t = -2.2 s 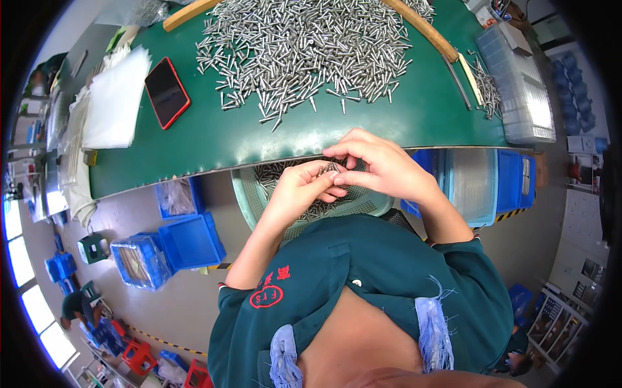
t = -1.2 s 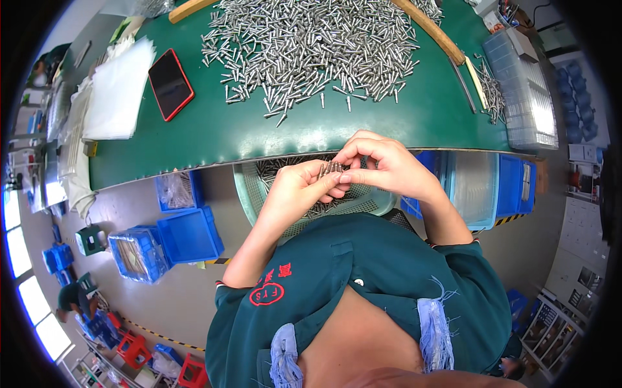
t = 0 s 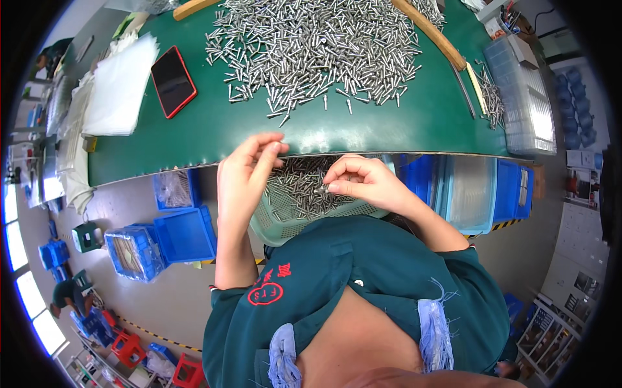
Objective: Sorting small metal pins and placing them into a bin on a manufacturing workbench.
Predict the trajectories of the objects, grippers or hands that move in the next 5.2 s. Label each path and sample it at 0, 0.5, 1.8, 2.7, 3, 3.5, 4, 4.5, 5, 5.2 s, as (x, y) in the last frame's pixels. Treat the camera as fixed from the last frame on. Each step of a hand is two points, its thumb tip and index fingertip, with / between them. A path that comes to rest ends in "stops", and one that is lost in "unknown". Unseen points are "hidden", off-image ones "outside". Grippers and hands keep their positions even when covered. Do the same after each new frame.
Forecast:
bunch of metal pins: hidden hidden (312, 136) (313, 134) (318, 132) (322, 137) (337, 165) (326, 171) (324, 164) (323, 163)
left hand: (275, 145)/(279, 137) (312, 120)/(302, 104) (298, 137)/(301, 126) (293, 135)/(294, 128) (299, 138)/(299, 129) (302, 160)/(311, 156) (331, 159)/(345, 163) (332, 172)/(342, 168) (329, 166)/(342, 166) (329, 164)/(342, 165)
right hand: (331, 183)/(325, 181) (330, 125)/(331, 107) (314, 146)/(318, 130) (318, 146)/(312, 128) (321, 145)/(317, 122) (319, 144)/(317, 130) (337, 173)/(329, 157) (339, 179)/(330, 164) (336, 176)/(326, 157) (335, 175)/(324, 154)

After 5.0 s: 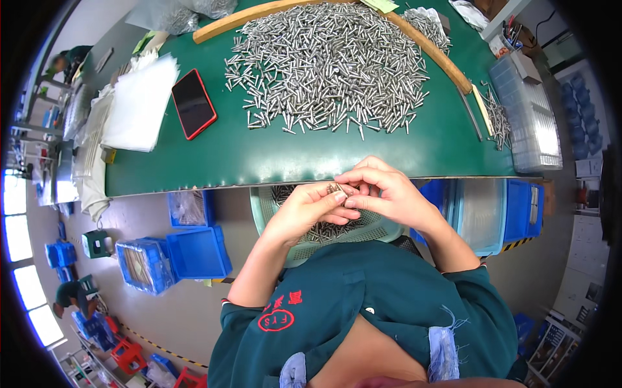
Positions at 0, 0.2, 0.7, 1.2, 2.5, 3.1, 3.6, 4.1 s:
light green plastic basket: (328, 221) (328, 221) (328, 221) (328, 221) (319, 207) (331, 213) stops
bunch of metal pins: (336, 189) (335, 188) (338, 194) (329, 200) hidden hidden hidden hidden
left hand: (341, 191)/(353, 191) (341, 189)/(354, 190) (343, 200)/(351, 203) (337, 207)/(338, 200) (261, 219)/(254, 199) (272, 224)/(266, 206) (260, 196)/(251, 173) (325, 154)/(312, 134)
right hand: (348, 200)/(338, 182) (347, 199)/(336, 179) (347, 208)/(334, 184) (340, 197)/(335, 193) (378, 193)/(389, 175) (391, 203)/(399, 181) (379, 144)/(388, 105) (336, 152)/(319, 124)

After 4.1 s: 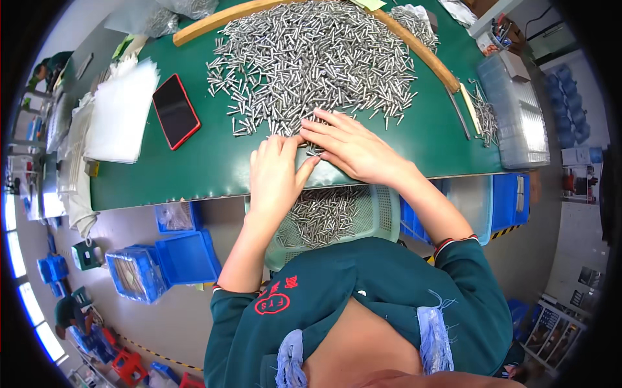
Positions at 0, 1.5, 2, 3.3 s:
bunch of metal pins: hidden (312, 171) (332, 169) (336, 180)
left hand: (312, 159)/(299, 140) (296, 168)/(294, 158) (320, 179)/(317, 170) (321, 201)/(337, 197)
right hand: (323, 158)/(305, 130) (320, 186)/(319, 170) (335, 184)/(332, 160) (337, 187)/(333, 174)

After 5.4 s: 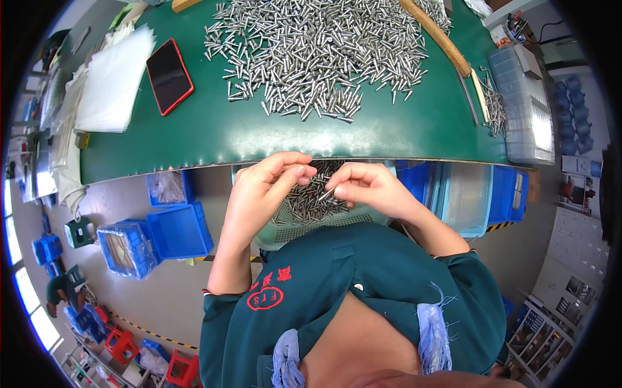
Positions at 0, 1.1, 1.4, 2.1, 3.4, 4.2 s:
bunch of metal pins: hidden hidden (322, 140) (330, 143) (340, 168) (321, 157)
left hand: (302, 171)/(311, 159) (317, 137)/(315, 124) (307, 151)/(307, 134) (314, 151)/(314, 136) (343, 173)/(351, 175) (331, 160)/(337, 157)
right hand: (336, 188)/(326, 186) (344, 149)/(354, 145) (322, 151)/(326, 133) (330, 155)/(335, 137) (343, 182)/(337, 160) (355, 141)/(350, 137)

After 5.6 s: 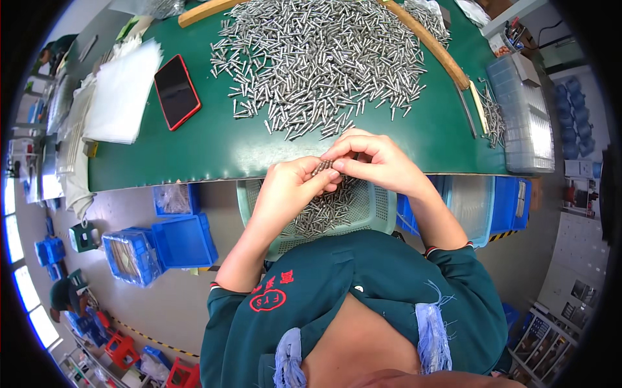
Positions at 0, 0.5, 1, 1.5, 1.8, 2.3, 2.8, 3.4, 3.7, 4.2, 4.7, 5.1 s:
bunch of metal pins: (324, 167) (349, 170) hidden hidden hidden hidden hidden hidden hidden hidden hidden hidden
bunch of metal pins: hidden hidden hidden (335, 149) (330, 157) (332, 157) (328, 156) (346, 182) (340, 182) (335, 179) (330, 181) (362, 161)
left hand: (331, 172)/(332, 172) (331, 191)/(335, 181) (320, 154)/(318, 143) (326, 160)/(325, 148) (318, 160)/(323, 152) (318, 167)/(319, 150) (307, 179)/(311, 170) (338, 180)/(354, 184) (343, 185)/(352, 187) (341, 182)/(349, 185) (338, 185)/(342, 182) (318, 180)/(328, 169)
right hand: (337, 167)/(326, 160) (346, 154)/(333, 157) (353, 156)/(350, 148) (352, 154)/(349, 145) (345, 162)/(345, 150) (330, 170)/(331, 147) (326, 169)/(328, 148) (344, 192)/(337, 174) (346, 194)/(339, 169) (344, 189)/(336, 174) (340, 184)/(332, 170) (366, 146)/(348, 149)

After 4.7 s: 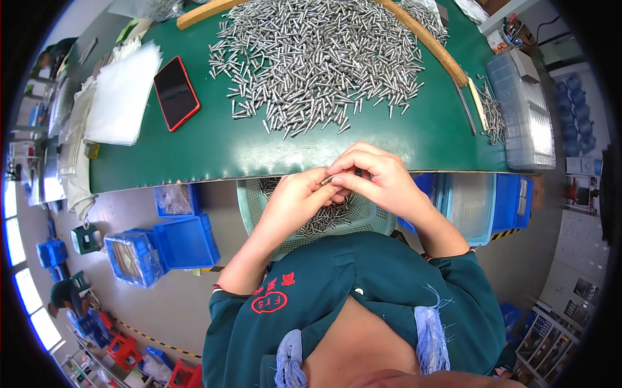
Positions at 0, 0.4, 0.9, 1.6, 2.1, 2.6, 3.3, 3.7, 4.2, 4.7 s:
bunch of metal pins: (328, 180) (360, 160) hidden hidden hidden hidden hidden hidden hidden hidden
bunch of metal pins: hidden hidden hidden (334, 140) (330, 153) (335, 153) (346, 177) (343, 180) (334, 177) (325, 183)
left hand: (337, 185)/(341, 181) (317, 180)/(327, 168) (323, 142)/(325, 127) (316, 154)/(320, 138) (316, 165)/(318, 152) (316, 157)/(316, 151) (329, 178)/(348, 180) (346, 181)/(357, 186) (340, 179)/(347, 182) (340, 186)/(343, 184)
right hand: (339, 183)/(330, 169) (364, 145)/(346, 148) (354, 142)/(352, 126) (341, 145)/(344, 135) (335, 159)/(334, 146) (339, 167)/(336, 144) (346, 181)/(341, 169) (353, 190)/(339, 169) (345, 185)/(332, 169) (337, 178)/(332, 173)

